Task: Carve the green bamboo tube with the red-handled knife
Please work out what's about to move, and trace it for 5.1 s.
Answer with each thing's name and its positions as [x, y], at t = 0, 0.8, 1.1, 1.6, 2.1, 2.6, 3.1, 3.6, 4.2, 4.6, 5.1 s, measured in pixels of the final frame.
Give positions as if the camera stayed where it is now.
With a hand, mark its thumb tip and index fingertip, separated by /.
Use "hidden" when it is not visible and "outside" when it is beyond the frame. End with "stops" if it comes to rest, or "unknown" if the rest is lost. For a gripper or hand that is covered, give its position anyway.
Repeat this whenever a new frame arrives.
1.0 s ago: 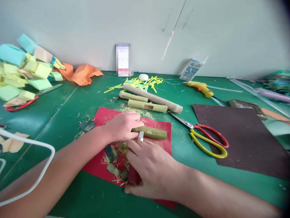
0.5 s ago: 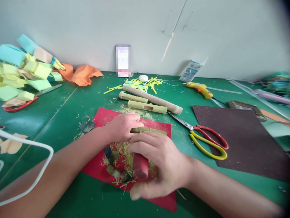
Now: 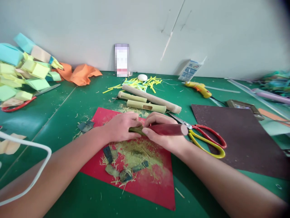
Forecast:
red-handled knife: [165, 130] [172, 129] [176, 128] [175, 126] [175, 130] [179, 127] [178, 127] [175, 132] [182, 129] [175, 134] [130, 117]
left hand: [142, 135]/[140, 130] [142, 135]/[142, 130] [143, 135]/[144, 130] [142, 135]/[143, 130] [143, 135]/[144, 130] [142, 135]/[144, 128] [143, 135]/[145, 129] [142, 135]/[144, 130] [143, 135]/[142, 130] [150, 141]/[152, 117] [136, 123]/[136, 113]
right hand: [144, 129]/[146, 130] [150, 124]/[151, 130] [153, 122]/[156, 130] [152, 122]/[154, 129] [151, 125]/[153, 133] [157, 121]/[156, 129] [154, 122]/[154, 128] [150, 126]/[154, 133] [158, 121]/[158, 129] [153, 123]/[156, 122] [149, 124]/[147, 110]

